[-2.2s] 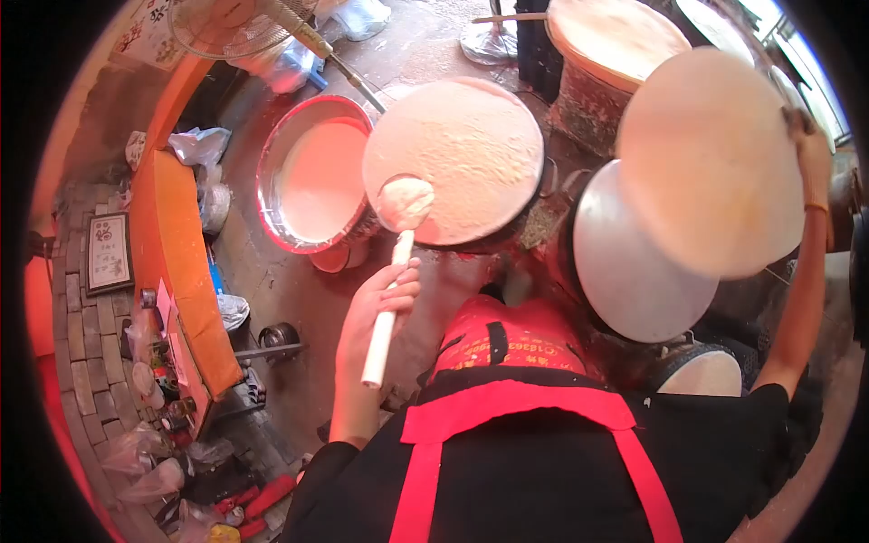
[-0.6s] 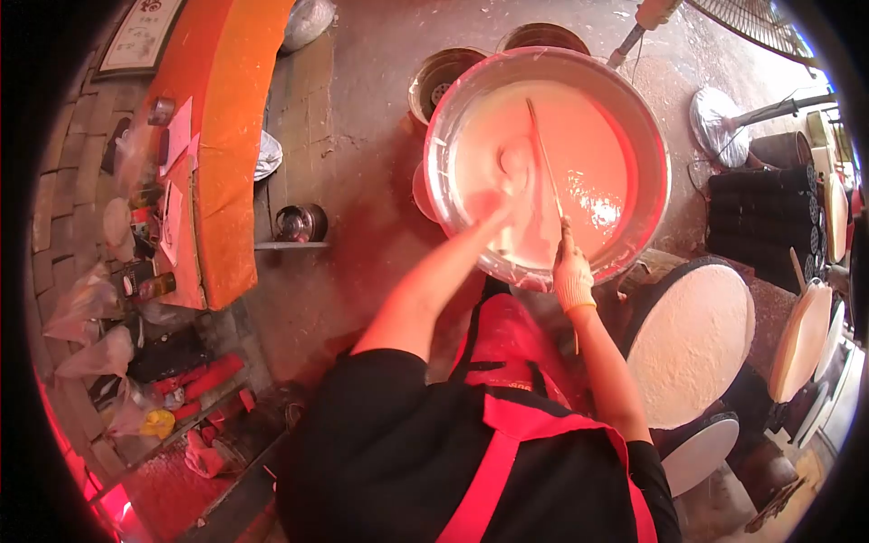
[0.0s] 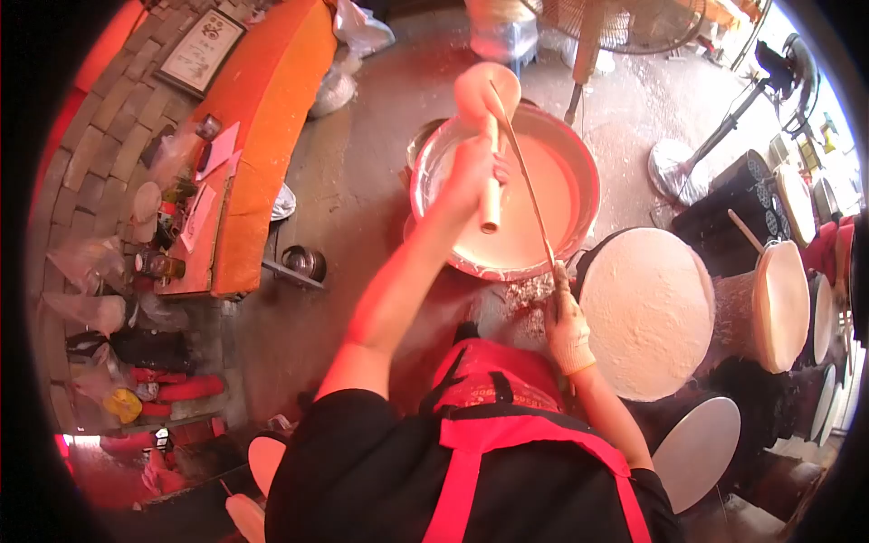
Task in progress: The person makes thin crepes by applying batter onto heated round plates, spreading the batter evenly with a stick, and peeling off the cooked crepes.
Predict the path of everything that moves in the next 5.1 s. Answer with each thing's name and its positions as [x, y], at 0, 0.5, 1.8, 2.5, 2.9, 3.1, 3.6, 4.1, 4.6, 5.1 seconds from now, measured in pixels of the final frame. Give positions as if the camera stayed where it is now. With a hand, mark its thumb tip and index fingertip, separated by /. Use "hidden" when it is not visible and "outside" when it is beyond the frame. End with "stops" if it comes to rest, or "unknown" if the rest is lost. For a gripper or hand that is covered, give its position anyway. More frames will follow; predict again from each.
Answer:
metal ladle with pale handle: [489, 138] [478, 133] [702, 513] [690, 486] [651, 446] [645, 445] [625, 475] [618, 495] [604, 508] [630, 490]
long flat wooden spreader stick: [547, 244] [585, 240] [647, 532] [669, 504] [669, 503] [670, 499] [680, 515] [686, 511] [696, 498] [648, 521]
left hand: [488, 125]/[496, 143] [486, 130]/[489, 144] [696, 520]/[698, 511] [672, 502]/[666, 500] [635, 468]/[631, 466] [627, 467]/[619, 465] [614, 494]/[609, 493] [609, 515]/[612, 502] [595, 527]/[598, 514] [609, 509]/[614, 500]
right hand: [555, 302]/[563, 267] [584, 296]/[601, 263] [635, 535]/[645, 533] [670, 506]/[674, 503] [667, 503]/[678, 499] [666, 502]/[676, 499] [672, 520]/[683, 514] [683, 516]/[689, 507] [687, 512]/[692, 500] [640, 527]/[649, 520]

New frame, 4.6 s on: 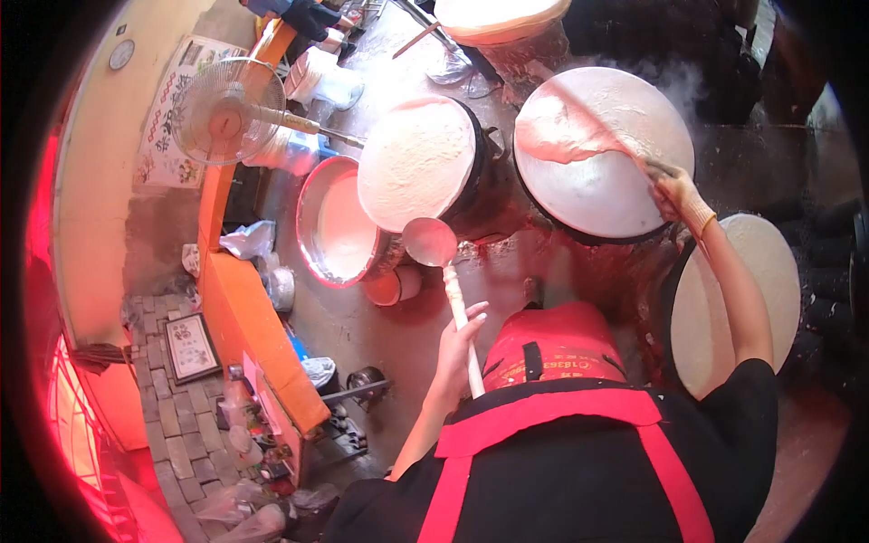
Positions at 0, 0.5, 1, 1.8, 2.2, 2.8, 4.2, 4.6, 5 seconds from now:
metal ladle with pale handle: [454, 295] [459, 257] [372, 281] [372, 306] [396, 308] [460, 301] [471, 251] [536, 227] [460, 271]
long flat wooden spreader stick: [638, 160] [627, 246] [487, 187] [486, 221] [549, 258] [581, 231] [593, 253] [568, 269] [561, 268]
left hand: [483, 318]/[484, 305] [469, 290]/[479, 279] [381, 310]/[389, 300] [380, 332]/[388, 321] [405, 334]/[414, 323] [473, 331]/[478, 327] [475, 260]/[478, 265] [546, 232]/[542, 235] [465, 272]/[466, 278]
right hand: [656, 180]/[644, 168] [625, 262]/[628, 244] [481, 201]/[492, 190] [485, 217]/[494, 204] [557, 256]/[544, 258] [581, 247]/[583, 228] [596, 302]/[603, 283] [568, 296]/[575, 277] [567, 302]/[574, 286]

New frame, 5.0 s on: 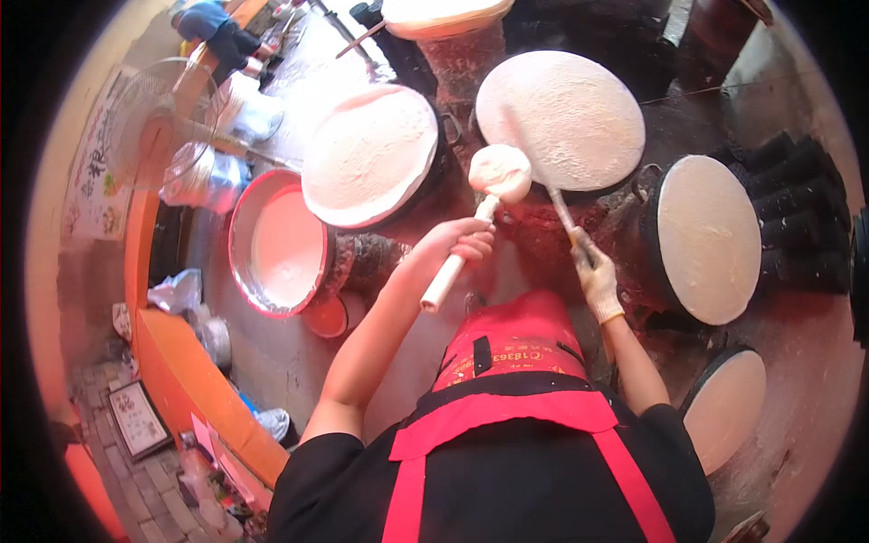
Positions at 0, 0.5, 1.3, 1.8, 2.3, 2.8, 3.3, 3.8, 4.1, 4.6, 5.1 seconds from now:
metal ladle with pale handle: [479, 220] [311, 336] [232, 226] [262, 101] [364, 114] [276, 136] [257, 285] [292, 295] [319, 299] [333, 314] [345, 332]
long flat wooden spreader stick: [563, 217] [351, 217] outside outside [448, 79] [378, 169] [351, 170] [364, 170] [415, 132] [412, 114] [382, 121]
thin round crepe: [369, 155] [365, 159] outside outside stops
left hand: [484, 220]/[487, 225] [315, 339]/[323, 338] [232, 234]/[239, 228] [253, 112]/[268, 105] [359, 123]/[359, 119] [274, 162]/[275, 157] [268, 282]/[269, 292] [304, 289]/[308, 286] [331, 289]/[336, 285] [343, 300]/[349, 306] [362, 321]/[364, 315]
right hand: [578, 248]/[579, 233] [401, 221]/[395, 206] outside outside [454, 92]/[456, 91] [379, 181]/[384, 167] [346, 165]/[351, 153] [361, 172]/[363, 161] [415, 133]/[415, 127] [407, 114]/[402, 112] [388, 116]/[379, 117]

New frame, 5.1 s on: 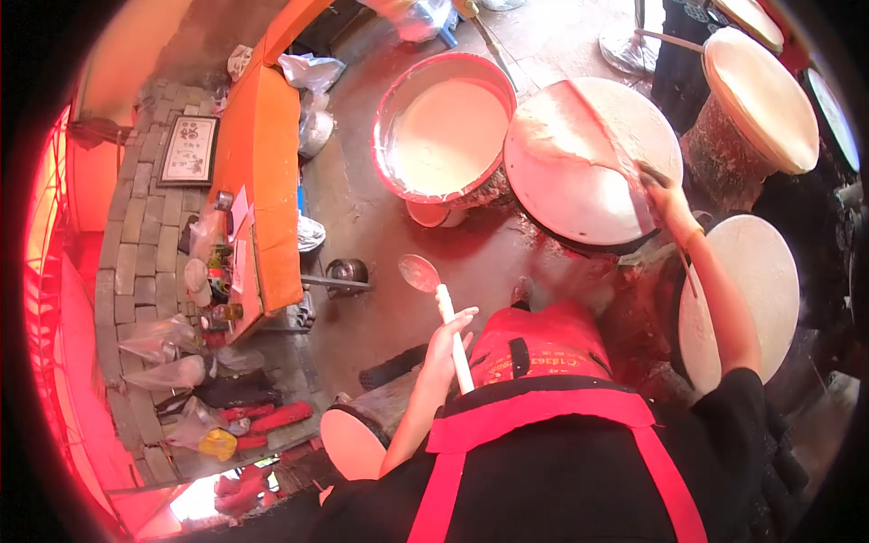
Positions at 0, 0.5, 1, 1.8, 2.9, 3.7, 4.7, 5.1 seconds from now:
metal ladle with pale handle: [447, 311] [438, 257] [353, 258] [354, 265] [435, 290] [480, 242] [425, 277] [511, 361]
long flat wooden spreader stick: [638, 174] [590, 235] [470, 142] [483, 227] [608, 244] [591, 283] [570, 364] [655, 437]
left hand: [468, 318]/[473, 309] [450, 276]/[458, 270] [361, 274]/[370, 266] [360, 283]/[370, 276] [450, 308]/[456, 304] [489, 246]/[483, 250] [431, 283]/[426, 283] [512, 361]/[507, 368]
right hand: [647, 181]/[638, 165] [600, 273]/[602, 258] [457, 164]/[467, 152] [482, 225]/[491, 220] [600, 247]/[608, 232] [589, 305]/[600, 289] [553, 379]/[570, 373] [626, 460]/[647, 457]

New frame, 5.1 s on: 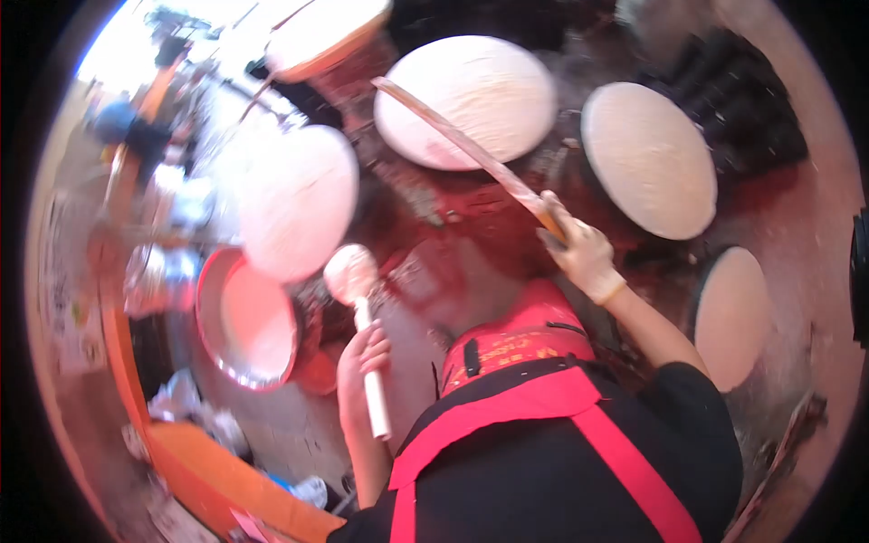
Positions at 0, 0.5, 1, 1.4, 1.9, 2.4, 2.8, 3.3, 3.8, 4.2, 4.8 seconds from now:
metal ladle with pale handle: [364, 326] [489, 228] [536, 185] [551, 181] [506, 198] [393, 296] [374, 325] [371, 330] [370, 337] [372, 306] [380, 280]
long flat wooden spreader stick: [523, 194] [587, 159] [675, 134] [731, 221] [650, 159] [384, 312] [368, 341] [364, 348] [376, 352] [385, 317] [394, 298]
thin round crepe: [649, 160] [649, 160] [649, 160] [649, 160] [649, 160] [649, 160] [649, 160] [649, 160] [649, 160] [570, 187] [686, 141]
left hand: [366, 325]/[369, 332] [476, 232]/[503, 225] [526, 185]/[548, 183] [538, 176]/[566, 177] [499, 194]/[519, 199] [397, 301]/[402, 298] [376, 330]/[382, 327] [374, 334]/[380, 330] [370, 343]/[379, 337] [371, 307]/[381, 301] [376, 281]/[391, 278]
right hand: [547, 233]/[551, 205] [598, 182]/[609, 156] [686, 177]/[686, 180] [723, 226]/[727, 226] [656, 190]/[655, 175] [505, 272]/[498, 270] [548, 241]/[549, 237] [548, 239]/[545, 236] [492, 259]/[500, 223] [535, 232]/[536, 219] [728, 166]/[732, 155]

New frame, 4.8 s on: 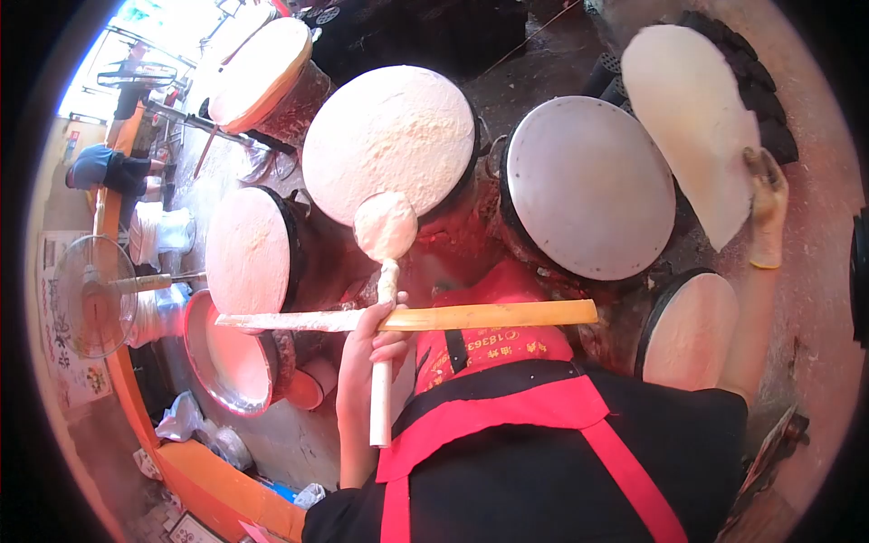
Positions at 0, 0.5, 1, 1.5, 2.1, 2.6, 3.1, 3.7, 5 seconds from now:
metal ladle with pale handle: [387, 299] [340, 324] [243, 334] [236, 375] [231, 410] [262, 365] [182, 386] [186, 431] [729, 192]
long flat wooden spreader stick: [405, 319] [334, 340] [243, 363] [256, 382] [226, 351] [238, 354] [223, 355] [215, 370] [724, 267]
thin round crepe: [695, 129] [627, 108] outside [353, 4] [315, 25] stops
left hand: [383, 301]/[400, 295] [345, 323]/[355, 324] [243, 337]/[256, 332] [231, 384]/[247, 369] [228, 413]/[230, 403] [256, 372]/[255, 367] [178, 387]/[181, 383] [181, 426]/[189, 427] [729, 202]/[722, 195]
right hand: [749, 156]/[751, 144] [597, 5]/outside outside outside [236, 352]/[222, 349] [252, 354]/[235, 349] [258, 350]/[227, 348] [253, 382]/[225, 363] [718, 285]/[725, 269]

